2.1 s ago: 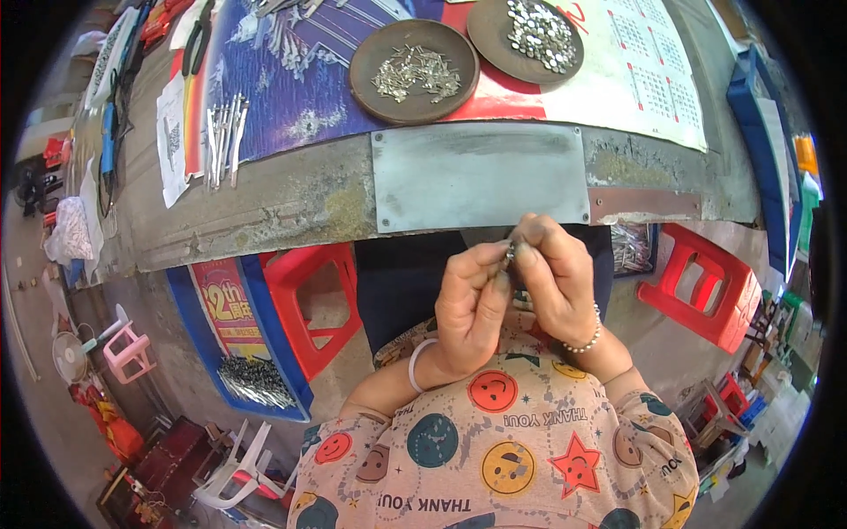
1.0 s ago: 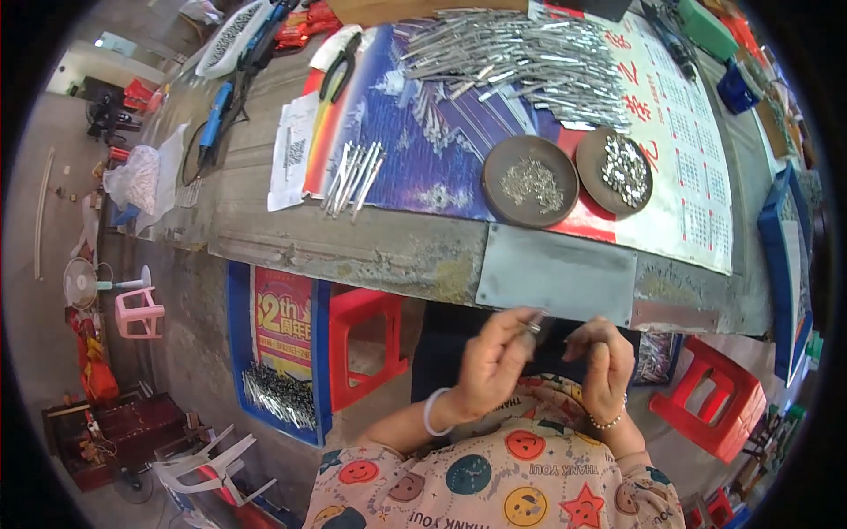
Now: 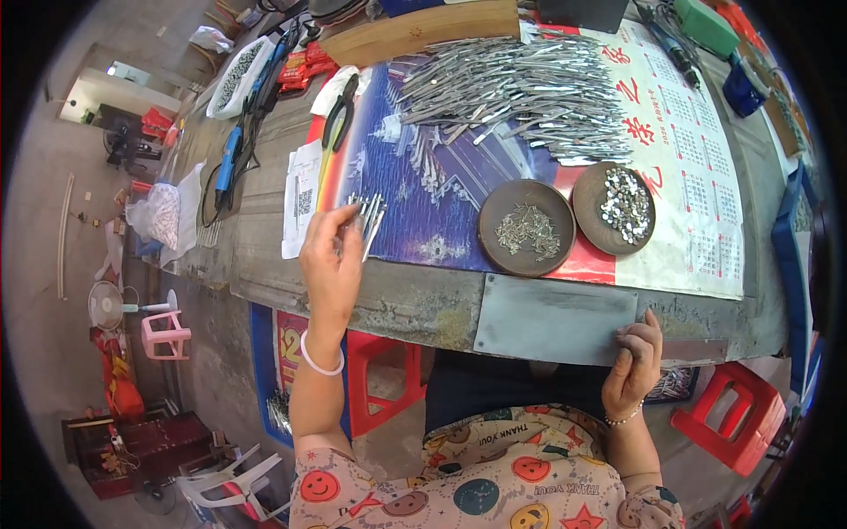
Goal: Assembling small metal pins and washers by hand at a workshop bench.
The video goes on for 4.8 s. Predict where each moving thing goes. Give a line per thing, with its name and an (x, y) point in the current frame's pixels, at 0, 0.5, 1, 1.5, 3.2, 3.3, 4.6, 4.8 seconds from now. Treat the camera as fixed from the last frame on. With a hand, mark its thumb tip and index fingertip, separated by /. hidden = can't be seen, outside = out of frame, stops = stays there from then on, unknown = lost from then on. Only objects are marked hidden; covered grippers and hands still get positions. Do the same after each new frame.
slim metal strip: hidden (475, 126) (466, 119) (457, 280) (520, 392) (521, 389) (534, 406) (536, 413)
left hand: (355, 224)/(355, 210) (472, 135)/(477, 117) (463, 127)/(463, 117) (457, 291)/(451, 275) (518, 400)/(514, 387) (519, 399)/(515, 386) (529, 412)/(523, 403) (531, 416)/(528, 408)
right hand: (626, 345)/(624, 341) (611, 348)/(615, 346) (603, 350)/(609, 349) (601, 341)/(609, 336) (555, 222)/(563, 218) (554, 223)/(562, 217) (551, 386)/(550, 374) (546, 399)/(543, 387)

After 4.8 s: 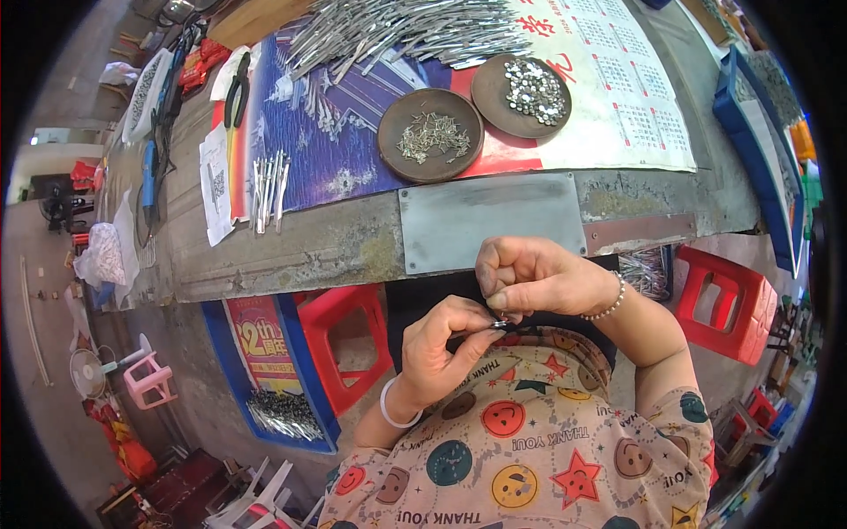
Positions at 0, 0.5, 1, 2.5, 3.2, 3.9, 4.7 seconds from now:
slim metal strip: (496, 325) (504, 323) (507, 333) (505, 332) (491, 308) (477, 284) (462, 310)
left hand: (492, 331)/(484, 321) (498, 331)/(486, 322) (503, 341)/(488, 333) (499, 339)/(486, 329) (500, 340)/(486, 329) (472, 294)/(472, 279) (460, 318)/(464, 299)
right hand: (497, 302)/(491, 291) (495, 310)/(486, 301) (497, 327)/(492, 319) (499, 324)/(493, 311) (503, 339)/(496, 330) (499, 307)/(494, 270) (546, 150)/(548, 133)

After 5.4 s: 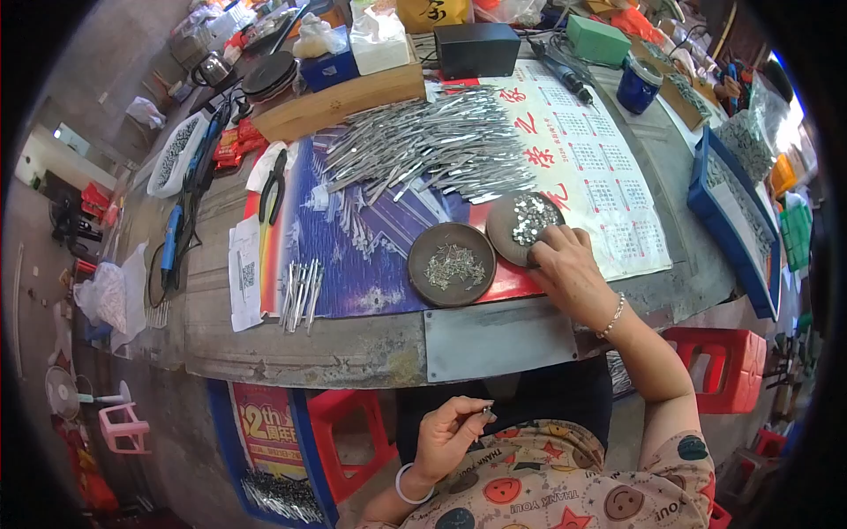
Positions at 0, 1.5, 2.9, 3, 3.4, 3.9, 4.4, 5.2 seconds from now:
slim metal strip: (486, 411) (514, 394) (511, 383) (512, 382) (516, 383) (516, 383) (521, 394) (504, 398)
left hand: (483, 416)/(488, 403) (506, 412)/(515, 391) (513, 401)/(512, 385) (515, 401)/(515, 385) (519, 405)/(518, 385) (517, 406)/(520, 385) (517, 412)/(520, 392) (503, 417)/(498, 404)
right hand: (538, 274)/(542, 261) (518, 401)/(529, 388) (510, 384)/(523, 385) (512, 384)/(523, 386) (510, 389)/(521, 389) (525, 372)/(530, 373) (517, 392)/(553, 337) (505, 393)/(537, 344)

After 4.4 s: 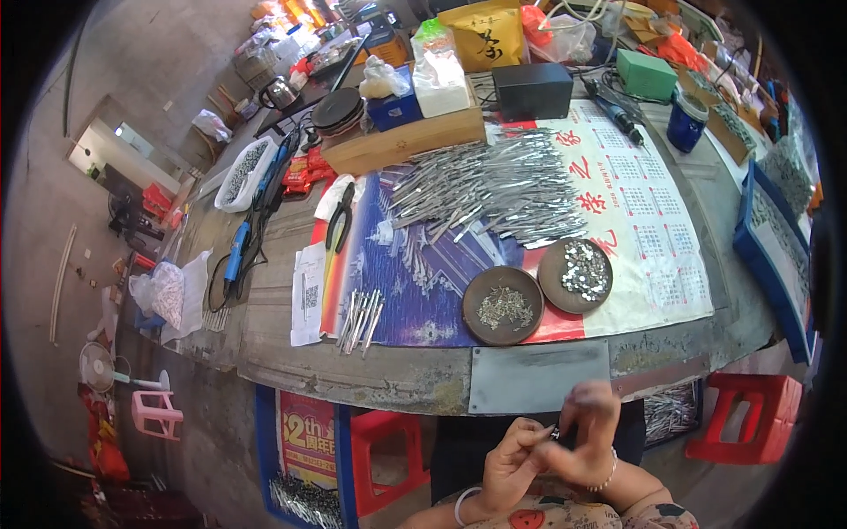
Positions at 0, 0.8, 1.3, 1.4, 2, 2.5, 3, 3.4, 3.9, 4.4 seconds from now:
slim metal strip: (552, 434) (535, 436) (531, 433) (534, 433) (540, 432) (539, 430) (538, 415) (550, 382) (548, 387) (530, 391)
small shiny round washer: (555, 432) (538, 432) (533, 431) (536, 430) (541, 425) (541, 422) (540, 405) (553, 376) (551, 380) (534, 384)
left hand: (545, 450)/(551, 431) (531, 453)/(528, 440) (526, 449)/(525, 434) (529, 451)/(529, 435) (531, 444)/(527, 431) (527, 436)/(533, 422) (524, 419)/(533, 405) (543, 394)/(549, 375) (540, 393)/(547, 375) (522, 401)/(531, 388)
right hand: (547, 431)/(587, 383) (537, 431)/(572, 388) (521, 445)/(545, 437) (530, 435)/(551, 433) (531, 449)/(579, 393) (573, 399)/(605, 365) (638, 353)/(645, 346) (635, 355)/(642, 351) (624, 358)/(632, 355) (626, 354)/(632, 351)

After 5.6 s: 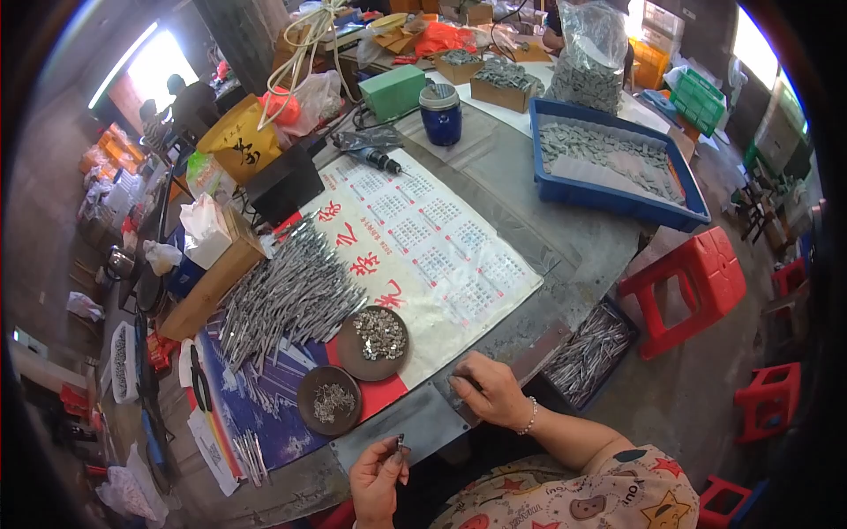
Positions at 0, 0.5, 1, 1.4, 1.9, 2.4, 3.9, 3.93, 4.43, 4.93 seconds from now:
slim metal strip: (400, 448) (394, 452) (389, 464) (394, 435) (422, 404) (403, 412) (396, 469) (394, 471) (397, 469) (408, 470)
small shiny round washer: (400, 440) (395, 445) (388, 457) hidden hidden hidden (395, 463) (393, 465) (395, 462) hidden
left hand: (396, 455)/(395, 440) (392, 461)/(391, 445) (385, 471)/(385, 457) (391, 448)/(393, 433) (414, 423)/(421, 405) (398, 433)/(409, 413) (399, 480)/(395, 460) (397, 481)/(392, 462) (400, 481)/(396, 469) (419, 477)/(404, 463)
right hand: (456, 383)/(461, 377) (454, 380)/(460, 374) (454, 387)/(461, 380) (459, 375)/(464, 373) (458, 383)/(464, 379) (455, 387)/(464, 383) (428, 449)/(430, 440) (418, 464)/(420, 453) (401, 475)/(410, 467) (408, 470)/(420, 465)

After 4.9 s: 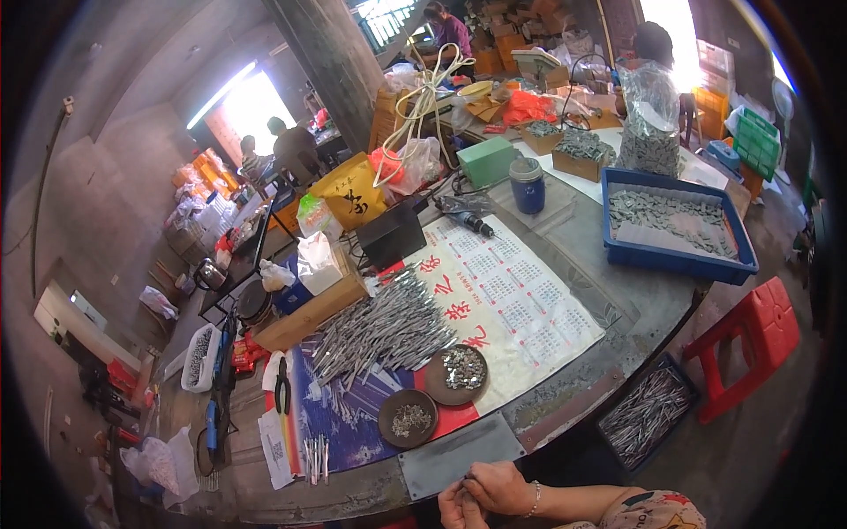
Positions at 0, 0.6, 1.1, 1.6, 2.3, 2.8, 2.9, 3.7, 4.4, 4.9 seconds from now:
slim metal strip: (462, 487) (466, 479) (474, 479) (471, 480) (469, 486) (481, 478) (482, 476) (474, 484) stops
right hand: (463, 484)/(474, 482) (465, 480)/(474, 465) (473, 467)/(475, 458) (468, 480)/(478, 465) (471, 480)/(478, 465) (482, 475)/(490, 466) (475, 482)/(489, 470) (471, 479)/(481, 464) (477, 487)/(478, 479) (478, 486)/(483, 482)

